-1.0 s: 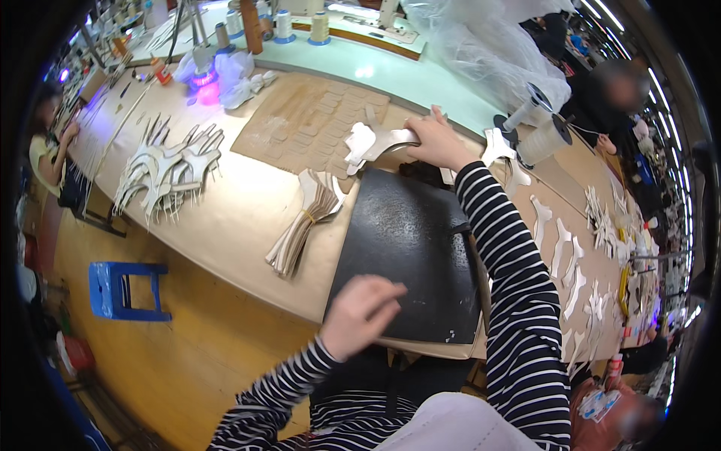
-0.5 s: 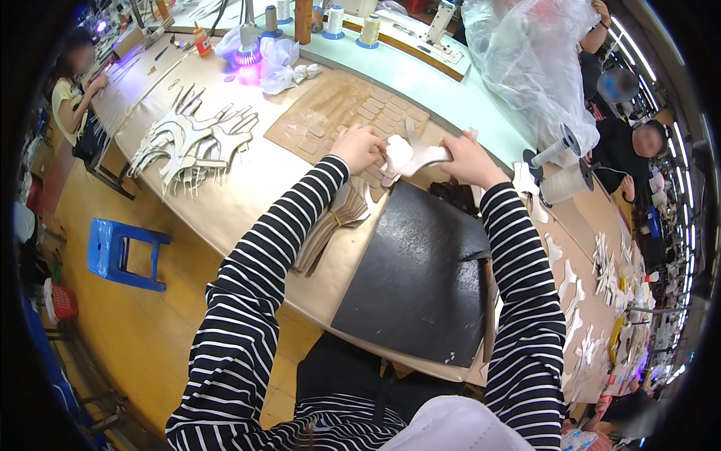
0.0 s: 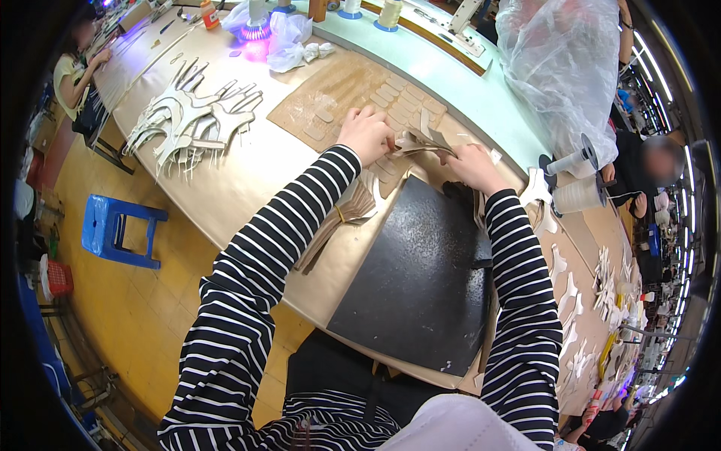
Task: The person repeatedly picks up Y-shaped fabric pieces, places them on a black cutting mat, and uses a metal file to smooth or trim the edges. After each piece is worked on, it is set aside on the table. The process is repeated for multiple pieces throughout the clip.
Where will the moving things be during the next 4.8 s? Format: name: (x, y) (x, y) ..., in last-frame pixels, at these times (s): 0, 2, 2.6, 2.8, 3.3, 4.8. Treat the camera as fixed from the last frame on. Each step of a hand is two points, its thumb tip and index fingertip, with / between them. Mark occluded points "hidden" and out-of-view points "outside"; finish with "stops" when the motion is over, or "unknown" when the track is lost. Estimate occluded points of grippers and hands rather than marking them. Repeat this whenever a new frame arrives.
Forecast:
stack of cream branched fabric pieces: (426, 143) (449, 132) (452, 125) (449, 125) (468, 122) (482, 147)
brown cardboard sheet with small patches: (351, 113) (351, 113) (351, 113) (351, 113) (351, 113) (214, 24)
left hand: (384, 148)/(389, 147) (337, 97)/(335, 97) (339, 110)/(342, 86) (350, 99)/(359, 83) (408, 124)/(414, 123) (145, 77)/(146, 64)
right hand: (441, 155)/(446, 162) (451, 148)/(445, 162) (453, 142)/(447, 157) (451, 142)/(446, 157) (469, 132)/(455, 149) (443, 154)/(428, 140)

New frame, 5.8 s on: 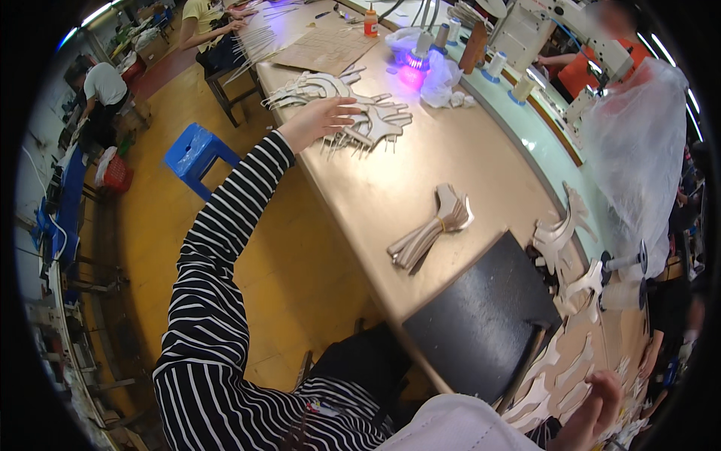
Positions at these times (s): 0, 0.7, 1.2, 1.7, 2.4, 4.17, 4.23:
wooden-handled hammer: (525, 361) (525, 361) (525, 361) (525, 361) (517, 364) (467, 275) (459, 267)
large U-shaped cream fabric piece: hidden outside outside outside outside (535, 404) (531, 393)
left hand: (339, 96)/(355, 101) (505, 302)/(508, 302) (463, 359)/(467, 359) (490, 349)/(511, 359) (501, 341)/(522, 355) (432, 285)/(441, 285) (422, 275)/(429, 275)
right hand: (602, 397)/(609, 379) outside unknown

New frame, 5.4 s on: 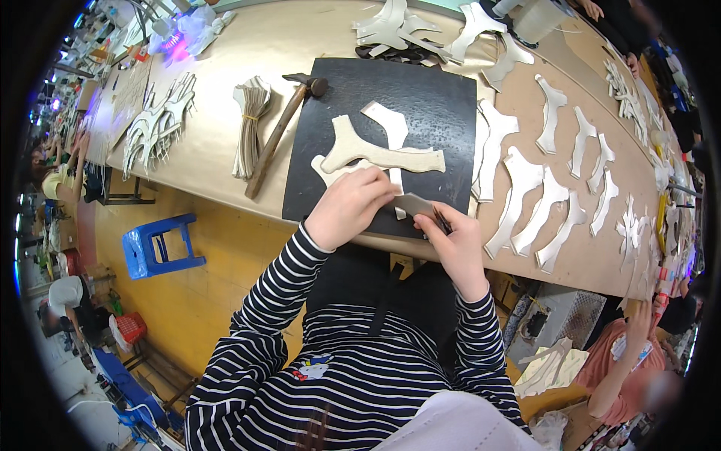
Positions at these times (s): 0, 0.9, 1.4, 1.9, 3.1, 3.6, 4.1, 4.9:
large U-shaped cream fabric piece: (360, 154) (272, 59) (329, 102) (339, 174) (412, 289) (426, 259) (450, 268) (455, 276)
cream Y-shaped fabric piece: (400, 201) (308, 127) (332, 144) (440, 156) (466, 167) stops
purple thread snips: (442, 222) (398, 189) (369, 168) hidden (484, 294) (481, 255) (471, 273) (480, 272)
left hand: (386, 193)/(395, 180) (272, 56)/(274, 44) (274, 79)/(283, 70) (348, 156)/(345, 115) (436, 297)/(439, 289) (437, 241)/(438, 232) (449, 253)/(448, 242) (455, 263)/(455, 247)
right hand: (423, 219)/(424, 201) (422, 224)/(425, 198) (344, 177)/(348, 162) (464, 168)/(464, 144) (462, 297)/(456, 279) (490, 260)/(483, 237) (480, 255)/(479, 234) (488, 268)/(490, 250)

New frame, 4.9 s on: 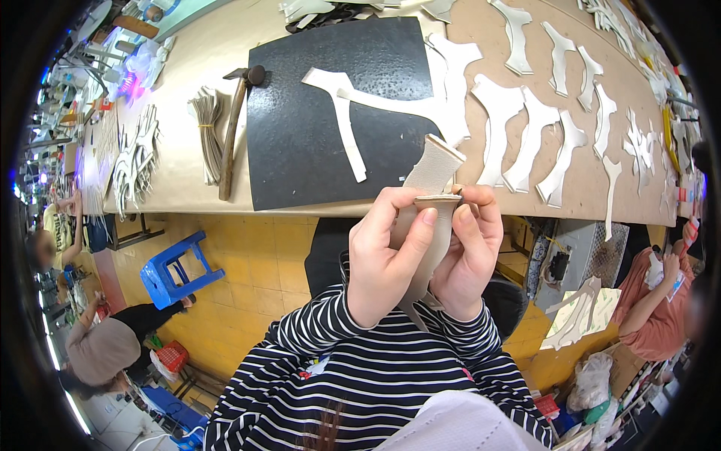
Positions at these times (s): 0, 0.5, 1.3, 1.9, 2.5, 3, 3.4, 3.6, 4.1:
large U-shaped cream fabric piece: (426, 231) (426, 231) (382, 273) (384, 270) (379, 267) (305, 185) (261, 130) (254, 141) (264, 147)
cream Y-shaped fabric piece: (428, 108) (428, 108) (428, 108) (428, 108) (428, 108) (428, 108) (428, 108) (418, 109) (359, 141)
purple thread snips: (456, 220) (458, 219) (469, 237) (471, 238) (471, 237) (514, 153) (496, 133) (516, 155) (516, 155)
left hand: (426, 215)/(423, 198) (429, 220)/(428, 206) (394, 283)/(423, 272) (397, 278)/(428, 268) (393, 278)/(423, 266) (312, 182)/(316, 177) (281, 114)/(278, 109) (294, 136)/(300, 121) (333, 165)/(327, 149)
right hand: (467, 214)/(464, 192) (474, 207)/(468, 194) (462, 243)/(452, 236) (466, 248)/(457, 239) (459, 246)/(454, 241) (500, 155)/(501, 141) (479, 129)/(483, 108) (447, 124)/(447, 97) (384, 152)/(380, 142)

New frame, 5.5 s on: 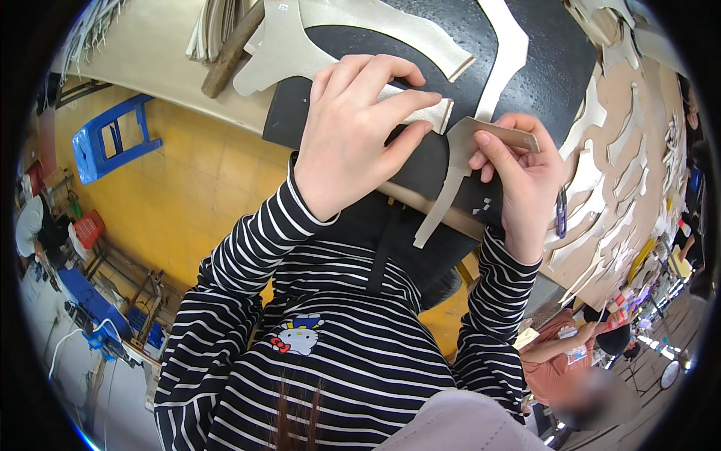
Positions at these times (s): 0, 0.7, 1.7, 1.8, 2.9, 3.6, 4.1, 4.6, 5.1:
large U-shaped cream fabric piece: (321, 45) (315, 51) (310, 58) stops
cream Y-shaped fabric piece: (462, 152) (453, 142) (452, 149) (452, 149) (451, 138) (451, 131) stops
left hand: (413, 126)/(430, 101) (416, 128)/(429, 103) (417, 131)/(428, 111) (419, 133)/(429, 112) (425, 131)/(431, 110) (431, 126)/(437, 110) (426, 135)/(435, 109) stops
right hand: (476, 137)/(487, 120) (463, 138)/(492, 114) (463, 140)/(489, 119) (463, 141)/(490, 121) (463, 131)/(491, 120) (460, 126)/(478, 110) (462, 121)/(475, 113) (463, 119)/(474, 112) (461, 117)/(474, 107)

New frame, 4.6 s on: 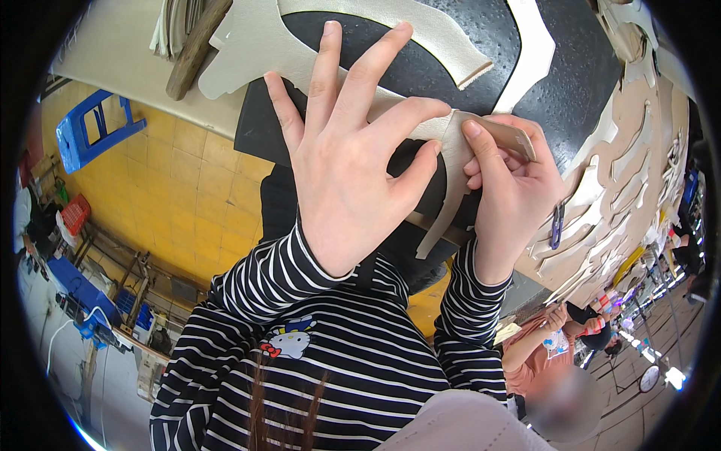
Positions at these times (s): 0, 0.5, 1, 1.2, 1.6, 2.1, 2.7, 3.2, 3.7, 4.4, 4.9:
wooden-handled hammer: (199, 37) (199, 37) (199, 37) (199, 37) (199, 37) (199, 37) (199, 37) outside (545, 190) (587, 370) (497, 231)
large U-shaped cream fabric piece: (295, 47) (296, 48) (295, 48) (295, 48) (294, 51) (294, 52) (298, 38) (298, 38) (298, 38) (302, 34) (299, 32)
cream Y-shaped fabric piece: (456, 144) (458, 144) (463, 155) (463, 150) (464, 149) (465, 147) (473, 147) (473, 147) (471, 147) (469, 146) (465, 154)
left hand: (424, 143)/(438, 116) (427, 140)/(436, 115) (428, 139)/(441, 121) (427, 140)/(442, 123) (425, 142)/(439, 122) (421, 144)/(438, 123) (346, 154)/(338, 104) (204, 61)/(198, 46) (377, 265)/(381, 231) (370, 125)/(389, 110) (386, 119)/(402, 101)
right hand: (469, 127)/(482, 120) (467, 126)/(483, 114) (465, 137)/(476, 121) (468, 132)/(480, 120) (467, 124)/(476, 114) (465, 122)/(474, 111) (563, 155)/(592, 142) (497, 165)/(523, 141) (563, 289)/(562, 79) (553, 320)/(556, 293) (494, 241)/(527, 214)

